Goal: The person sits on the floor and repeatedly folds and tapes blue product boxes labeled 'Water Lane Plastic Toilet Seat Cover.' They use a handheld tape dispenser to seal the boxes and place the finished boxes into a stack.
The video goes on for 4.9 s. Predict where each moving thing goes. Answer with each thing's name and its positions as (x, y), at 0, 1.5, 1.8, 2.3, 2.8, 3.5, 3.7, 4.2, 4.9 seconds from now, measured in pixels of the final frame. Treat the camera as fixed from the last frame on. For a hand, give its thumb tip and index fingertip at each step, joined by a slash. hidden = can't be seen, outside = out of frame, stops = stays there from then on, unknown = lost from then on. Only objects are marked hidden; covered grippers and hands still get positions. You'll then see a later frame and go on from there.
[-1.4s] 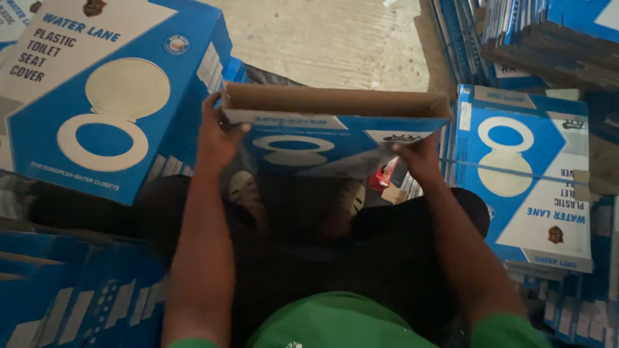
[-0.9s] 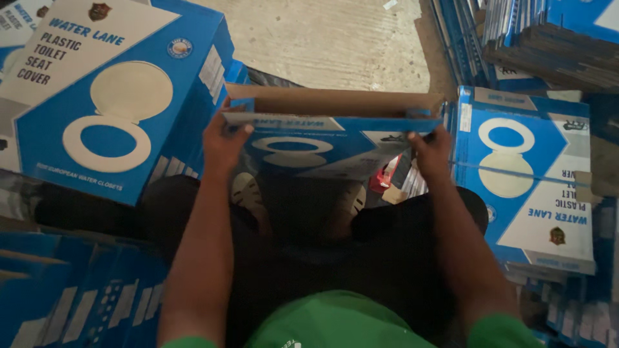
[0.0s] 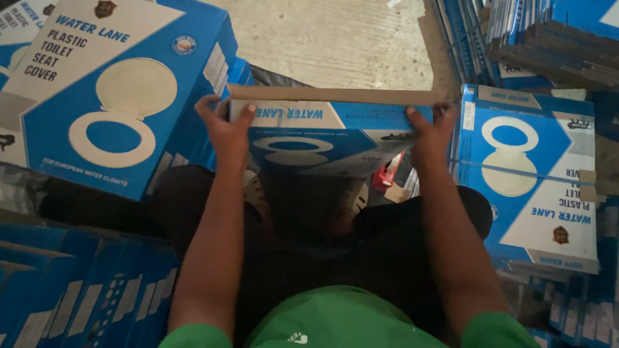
blue and white toilet seat cover box: (331, 128) (339, 141) (334, 147) (335, 141) (334, 143) (326, 147) (322, 147) (317, 148) (331, 137)
left hand: (252, 107)/(221, 97) (327, 145)/(318, 128) (298, 153)/(299, 103) (302, 143)/(306, 107) (345, 148)/(348, 109) (358, 142)/(360, 108) (359, 138)/(363, 105) (363, 134)/(372, 107) (351, 133)/(370, 113)
right hand: (410, 112)/(435, 94) (353, 143)/(343, 110) (345, 154)/(344, 114) (378, 147)/(393, 117) (366, 147)/(379, 113) (378, 139)/(385, 108) (379, 140)/(390, 109) (377, 136)/(381, 101) (431, 164)/(442, 151)

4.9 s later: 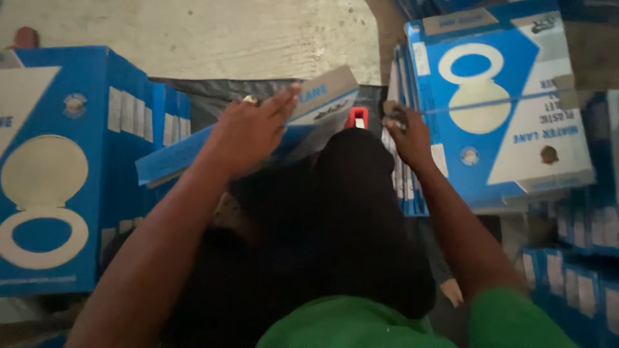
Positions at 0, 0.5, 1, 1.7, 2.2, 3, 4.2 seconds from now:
blue and white toilet seat cover box: (259, 137) (255, 141) (260, 132) (258, 124) (255, 123) (253, 118) (255, 115)
left hand: (279, 126)/(292, 95) (306, 128)/(312, 96) (306, 114)/(314, 94) (304, 116)/(307, 92) (304, 112)/(304, 89) (298, 106)/(298, 82) (290, 104)/(294, 86)
right hand: (387, 118)/(395, 100) (340, 101)/(334, 85) (384, 117)/(389, 105) (362, 158)/(365, 156) (361, 152)/(364, 153) (361, 150)/(359, 152) (357, 170)/(357, 173)

